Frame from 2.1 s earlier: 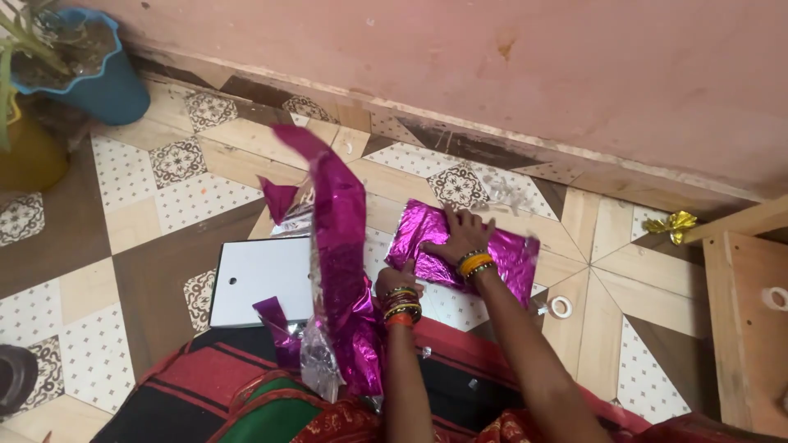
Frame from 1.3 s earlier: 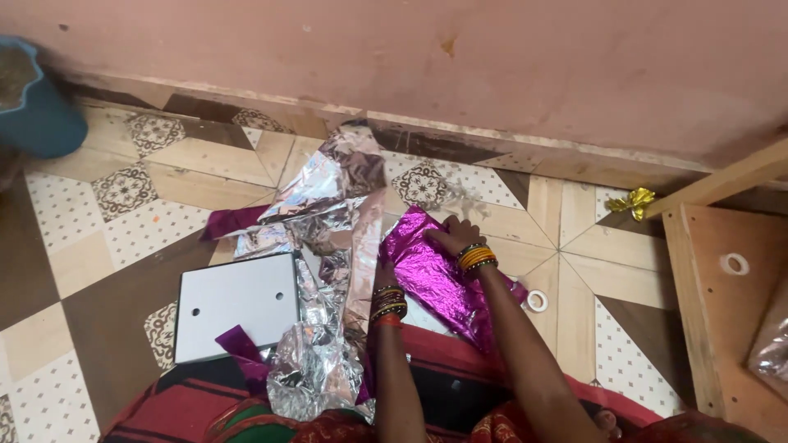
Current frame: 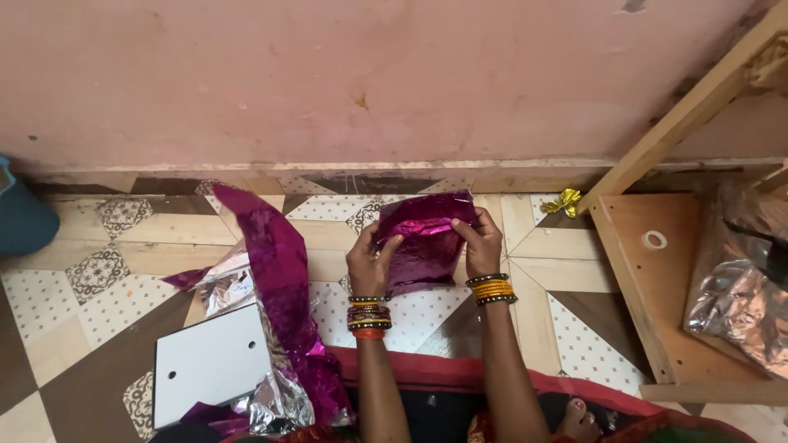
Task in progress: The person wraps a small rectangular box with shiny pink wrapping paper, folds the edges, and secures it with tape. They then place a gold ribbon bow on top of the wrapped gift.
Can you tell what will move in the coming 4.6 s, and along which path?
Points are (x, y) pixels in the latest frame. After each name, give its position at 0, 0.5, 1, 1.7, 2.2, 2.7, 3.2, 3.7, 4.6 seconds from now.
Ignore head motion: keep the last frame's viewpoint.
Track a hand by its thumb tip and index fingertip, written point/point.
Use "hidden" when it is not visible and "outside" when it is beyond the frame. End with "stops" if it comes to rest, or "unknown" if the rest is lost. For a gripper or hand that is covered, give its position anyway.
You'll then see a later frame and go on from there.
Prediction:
left hand: (399, 238)/(389, 222) (395, 234)/(390, 224) (391, 241)/(395, 227) (346, 209)/(338, 200) (402, 240)/(402, 233) (396, 239)/(396, 231) (391, 243)/(394, 230) (382, 244)/(391, 238) (402, 239)/(382, 247)
right hand: (456, 223)/(461, 212) (475, 215)/(473, 205) (505, 205)/(511, 181) (452, 228)/(453, 218) (452, 226)/(452, 215) (451, 229)/(451, 213) (465, 229)/(461, 221) (470, 229)/(463, 224) (472, 229)/(463, 228)

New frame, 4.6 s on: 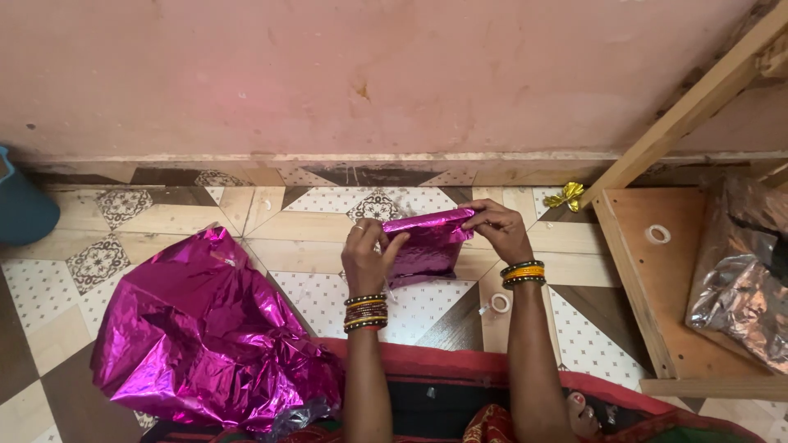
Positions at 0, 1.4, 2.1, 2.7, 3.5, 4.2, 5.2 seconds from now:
left hand: (403, 236)/(382, 244) (427, 243)/(386, 223) (426, 258)/(404, 250) (424, 257)/(403, 246) (423, 254)/(401, 243) stops
right hand: (474, 226)/(464, 224) (457, 239)/(484, 217) (483, 228)/(477, 234) (484, 226)/(479, 235) (484, 228)/(480, 228) (490, 227)/(484, 232) (471, 241)/(473, 241)

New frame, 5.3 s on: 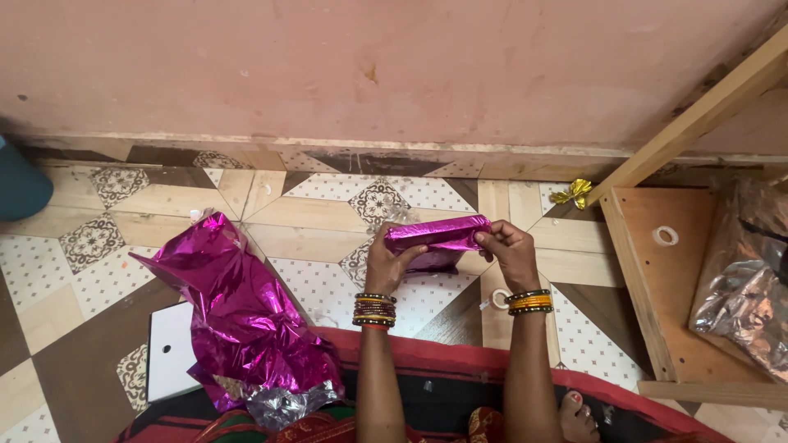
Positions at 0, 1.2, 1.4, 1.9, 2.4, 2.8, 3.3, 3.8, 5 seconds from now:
left hand: (426, 246)/(405, 228) (388, 234)/(394, 243) (385, 227)/(387, 234) (401, 255)/(391, 210) (395, 250)/(392, 215) (390, 251)/(392, 216) (394, 241)/(396, 218) (397, 245)/(396, 218) (394, 228)/(397, 220)
right hand: (478, 236)/(481, 238) (471, 236)/(470, 223) (469, 235)/(469, 222) (469, 238)/(469, 223) (468, 237)/(467, 222) (470, 234)/(469, 220) (468, 235)/(506, 199) (415, 244)/(404, 231) (415, 252)/(417, 249)

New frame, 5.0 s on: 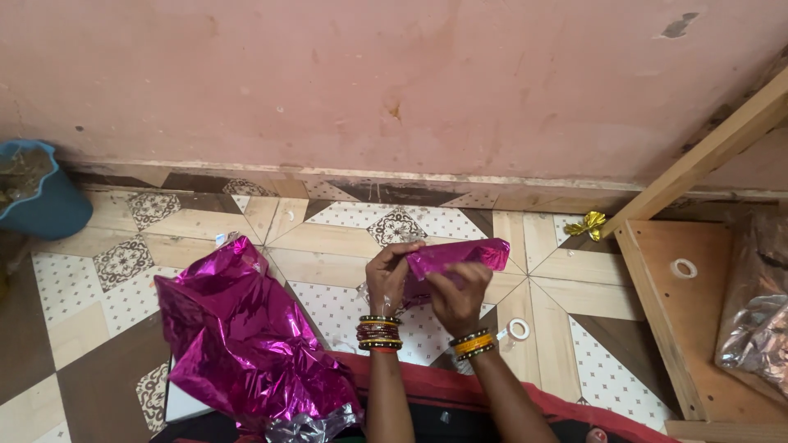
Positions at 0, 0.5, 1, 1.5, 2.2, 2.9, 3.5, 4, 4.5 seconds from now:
left hand: (411, 255)/(414, 247) (411, 260)/(418, 251) (414, 262)/(419, 249) (420, 270)/(422, 246) (410, 259)/(418, 249) (423, 256)/(424, 240) (424, 258)/(425, 242) (425, 265)/(425, 244) (430, 265)/(425, 244)
right hand: (431, 278)/(434, 276) (438, 258)/(423, 268) (422, 269)/(424, 266) (432, 270)/(434, 262) (439, 278)/(436, 275) (433, 277)/(428, 274) (439, 269)/(428, 274) (427, 270)/(430, 268) (451, 278)/(457, 280)

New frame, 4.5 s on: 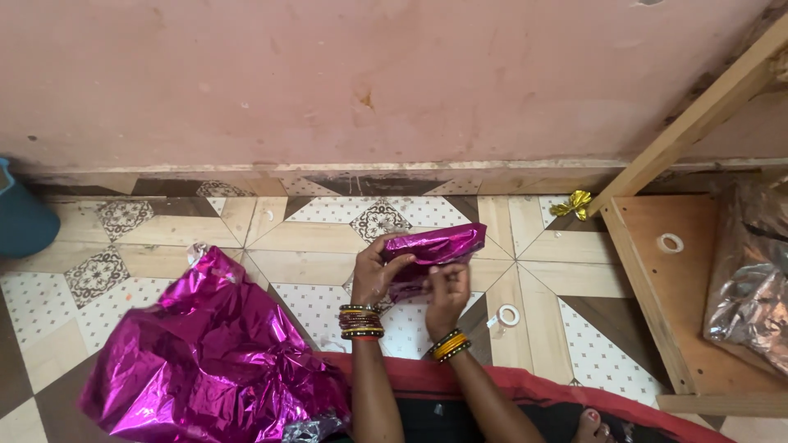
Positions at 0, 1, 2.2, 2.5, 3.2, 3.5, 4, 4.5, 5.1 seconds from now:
box wrapped in shiny pink paper: (431, 257) (430, 257) (428, 258) (430, 259) (424, 261) (431, 298) (422, 308) stops
left hand: (413, 256)/(407, 235) (411, 257)/(406, 237) (408, 258)/(404, 237) (409, 261)/(406, 238) (397, 241)/(392, 230) (399, 269)/(391, 270) (383, 290)/(363, 274) (404, 288)/(428, 262) (414, 289)/(423, 264)
right hand: (435, 268)/(442, 269) (488, 247)/(492, 244) (479, 246)/(467, 251) (476, 244)/(474, 257) (462, 221)/(460, 205) (441, 240)/(438, 238) (429, 254)/(426, 245) (432, 256)/(429, 251) (440, 260)/(431, 257)

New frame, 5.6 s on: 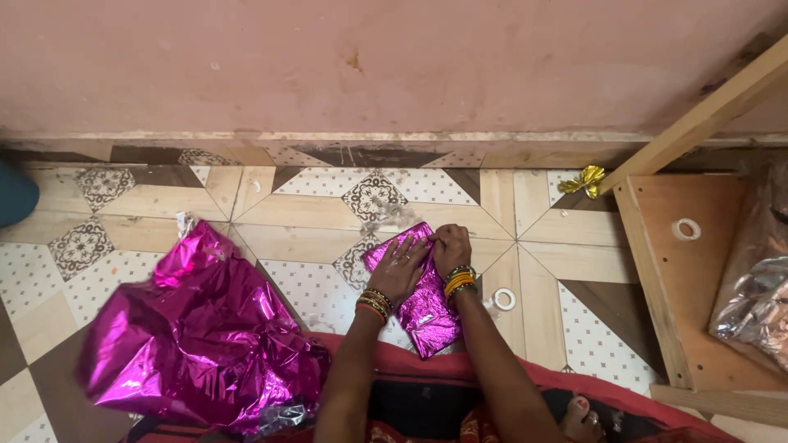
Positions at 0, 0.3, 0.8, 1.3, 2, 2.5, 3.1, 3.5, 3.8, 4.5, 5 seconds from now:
left hand: (422, 270)/(427, 244) (425, 271)/(427, 241) (422, 273)/(421, 247) (421, 275)/(428, 247) (425, 271)/(427, 241) (424, 272)/(426, 241) (422, 272)/(427, 248) (425, 272)/(427, 251) (423, 272)/(427, 256) (405, 272)/(393, 257) (398, 273)/(392, 258)
right hand: (439, 238)/(433, 238) (438, 239)/(433, 237) (410, 249)/(411, 244) (388, 270)/(394, 267) (435, 228)/(442, 229) (432, 230)/(442, 229) (425, 230)/(431, 233) (421, 231)/(432, 233) (417, 236)/(419, 230) (415, 246)/(415, 242) (412, 298)/(418, 313)

